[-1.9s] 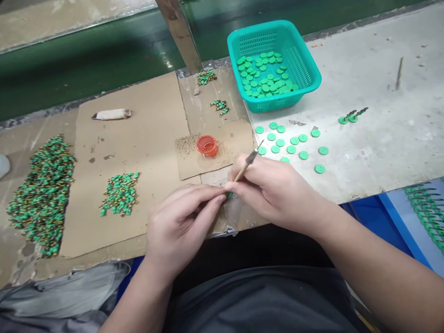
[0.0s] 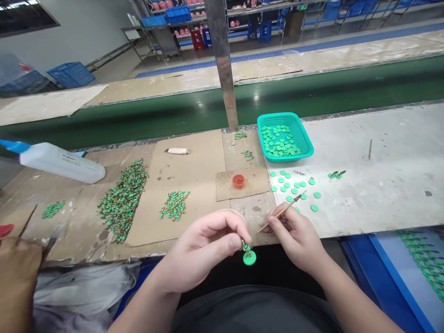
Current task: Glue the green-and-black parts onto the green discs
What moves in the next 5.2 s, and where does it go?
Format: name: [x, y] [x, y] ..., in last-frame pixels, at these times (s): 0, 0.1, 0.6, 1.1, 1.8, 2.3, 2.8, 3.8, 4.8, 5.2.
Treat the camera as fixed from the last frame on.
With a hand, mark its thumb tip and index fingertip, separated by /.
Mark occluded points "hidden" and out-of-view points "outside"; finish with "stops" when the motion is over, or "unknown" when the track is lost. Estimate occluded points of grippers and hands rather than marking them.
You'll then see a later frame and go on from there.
wooden glue applicator stick: [282, 211] [282, 212] [283, 212] [335, 251] [382, 267] [393, 244] [357, 238] [280, 168] [256, 175] [256, 176]
green disc with green-and-black part attached: [248, 254] [250, 257] [250, 248] [319, 188] [345, 167] [331, 174] stops
green disc: [296, 209] [296, 209] [296, 209] [296, 209] [296, 209] [296, 209] [256, 209] [244, 211] stops
left hand: [244, 237]/[247, 248] [245, 239]/[248, 249] [247, 234]/[245, 241] [338, 184]/[331, 189] [363, 159]/[355, 160] [289, 218]/[287, 215] [260, 209]/[253, 215] [238, 225]/[245, 217] [242, 227]/[243, 218] [242, 227]/[243, 218]
right hand: [268, 216]/[269, 225] [268, 216]/[269, 225] [267, 216]/[268, 224] [326, 253]/[324, 261] [376, 267]/[369, 278] [381, 242]/[395, 220] [346, 235]/[361, 216] [259, 176]/[255, 176] [239, 177]/[236, 183] [238, 177]/[237, 184]

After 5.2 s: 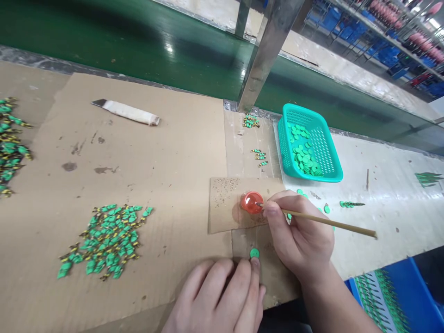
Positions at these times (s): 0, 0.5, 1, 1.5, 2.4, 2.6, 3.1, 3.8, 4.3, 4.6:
wooden glue applicator stick: [317, 219] [333, 245] [310, 316] [301, 313] [356, 302] [372, 258] [311, 194] [329, 208] [317, 320] [310, 312]
left hand: [254, 282]/[255, 264] [255, 282]/[256, 264] [253, 290]/[258, 270] [254, 295]/[258, 271] [253, 284]/[259, 264] [254, 286]/[258, 267] [254, 285]/[257, 263] [254, 284]/[259, 263] [254, 291]/[258, 267] [250, 293]/[257, 271]
right hand: [267, 204]/[268, 220] [281, 223]/[280, 235] [286, 278]/[276, 294] [281, 282]/[276, 302] [273, 279]/[276, 274] [311, 239]/[311, 242] [267, 193]/[269, 210] [290, 204]/[290, 217] [288, 296]/[281, 285] [284, 290]/[276, 281]

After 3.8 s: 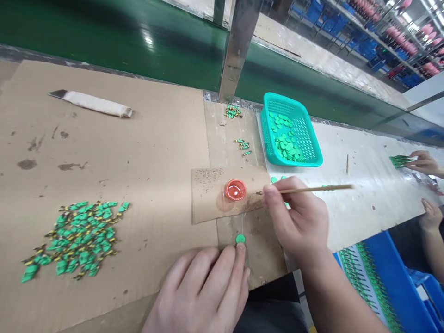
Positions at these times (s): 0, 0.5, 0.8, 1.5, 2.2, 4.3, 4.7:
wooden glue applicator stick: [304, 190] [291, 290] [285, 284] [284, 283] [294, 266] [311, 280] outside
green disc: [240, 240] [241, 239] [241, 240] [242, 239] [242, 239] [249, 249] [249, 249]
left hand: [240, 269]/[243, 249] [239, 276]/[243, 253] [237, 278]/[242, 257] [235, 278]/[242, 259] [239, 272]/[243, 257] outside outside
right hand: [270, 189]/[270, 202] [268, 274]/[260, 264] [263, 270]/[254, 261] [261, 267]/[252, 258] [263, 246]/[258, 250] [294, 255]/[283, 260] outside

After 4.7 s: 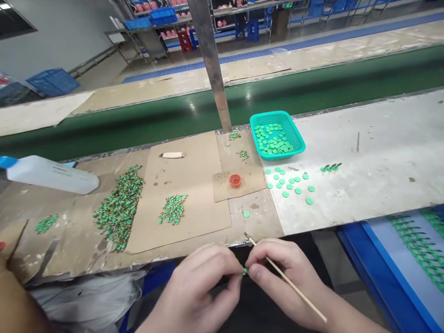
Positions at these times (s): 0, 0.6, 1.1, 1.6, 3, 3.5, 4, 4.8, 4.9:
wooden glue applicator stick: [285, 278] [280, 242] [258, 218] [275, 196] [283, 203] [278, 191] [273, 192] [262, 199] [258, 201]
small green-and-black part: [245, 271] [236, 249] [219, 232] [241, 211] [246, 211] stops
left hand: [233, 268]/[238, 281] [232, 250]/[233, 248] [215, 233]/[214, 232] [235, 210]/[240, 211] [243, 213]/[248, 213] stops
right hand: [249, 265]/[249, 275] [258, 231]/[253, 235] [250, 214]/[242, 213] [274, 199]/[276, 192] [271, 210]/[268, 212] [260, 210]/[260, 215] [251, 210]/[255, 216] [248, 210]/[252, 222] [248, 211]/[252, 222]

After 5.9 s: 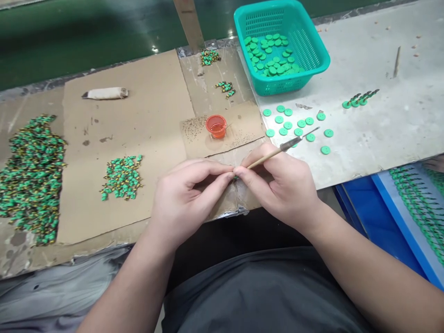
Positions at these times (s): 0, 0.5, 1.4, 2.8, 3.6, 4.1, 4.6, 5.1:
wooden glue applicator stick: [275, 152] [245, 158] [262, 132] [297, 148] [292, 155] stops
green disc: [235, 177] [236, 175] [237, 173] [226, 200] [235, 251] [230, 256] [230, 272] [231, 291]
small green-and-black part: [234, 176] [235, 174] [236, 171] [216, 191] hidden hidden hidden hidden
left hand: [231, 174]/[235, 175] [227, 174]/[234, 176] [230, 174]/[239, 172] [211, 178]/[217, 184] unknown
right hand: [238, 169]/[243, 179] [232, 168]/[235, 183] [235, 161]/[244, 169] [263, 164]/[264, 174] [263, 166]/[263, 181] stops

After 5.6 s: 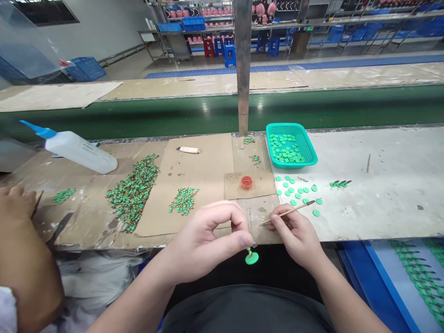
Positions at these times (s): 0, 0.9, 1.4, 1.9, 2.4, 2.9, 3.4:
wooden glue applicator stick: [290, 211] [306, 230] [366, 274] [382, 272] [361, 329] [362, 247] [331, 238]
green disc: [252, 258] [277, 228] [326, 180] stops
small green-and-black part: [249, 250] [276, 225] [329, 175] stops
green disc: [293, 203] [293, 203] [293, 203] [293, 203] [293, 203] [273, 212] [251, 222]
left hand: [252, 234]/[241, 246] [282, 219]/[271, 228] [338, 175]/[326, 175] [362, 212]/[343, 209] [356, 297]/[329, 303] [288, 200]/[290, 205] [263, 212]/[259, 208]
right hand: [272, 214]/[271, 222] [289, 232]/[285, 237] [351, 271]/[345, 277] [366, 273]/[361, 285] [345, 320]/[324, 260] [342, 225]/[332, 232] [311, 220]/[307, 228]

